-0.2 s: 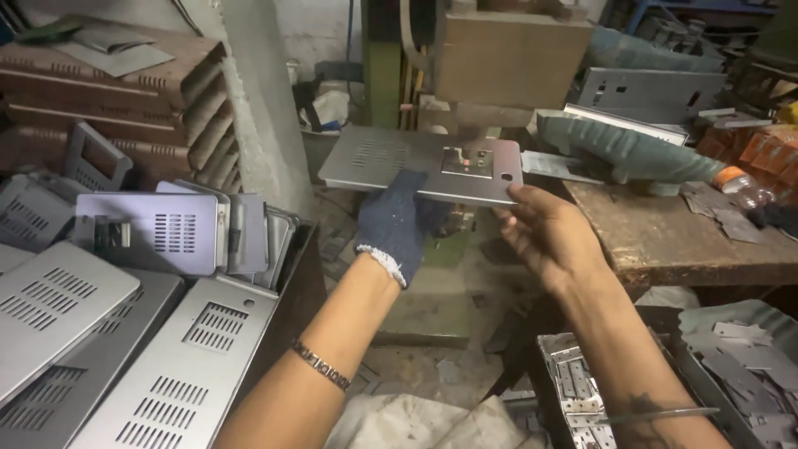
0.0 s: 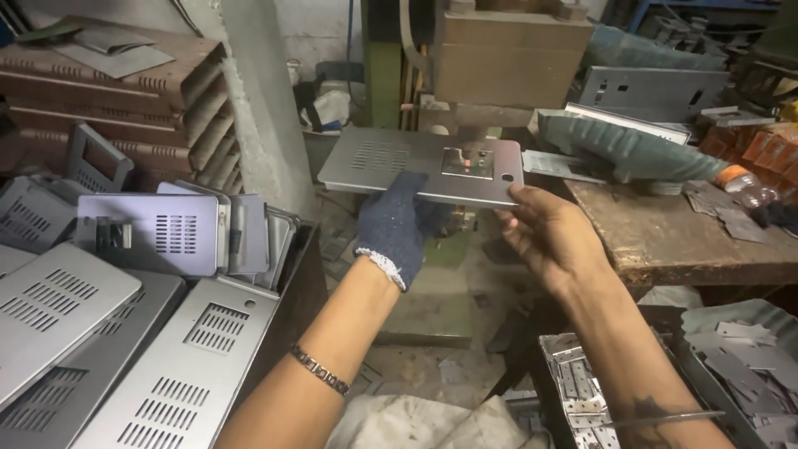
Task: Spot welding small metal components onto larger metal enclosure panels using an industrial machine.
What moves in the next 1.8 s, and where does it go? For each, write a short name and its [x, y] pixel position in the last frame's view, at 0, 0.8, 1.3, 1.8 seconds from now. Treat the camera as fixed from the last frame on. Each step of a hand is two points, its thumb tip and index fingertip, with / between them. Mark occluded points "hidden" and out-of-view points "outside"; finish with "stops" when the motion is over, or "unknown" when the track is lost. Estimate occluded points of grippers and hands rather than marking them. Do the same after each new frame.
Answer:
left hand: [418, 173]/[416, 167] [382, 176]/[384, 169] [398, 178]/[393, 172] [397, 179]/[395, 170]
right hand: [518, 190]/[511, 189] [528, 187]/[525, 186] [538, 191]/[529, 190] [538, 192]/[536, 192]

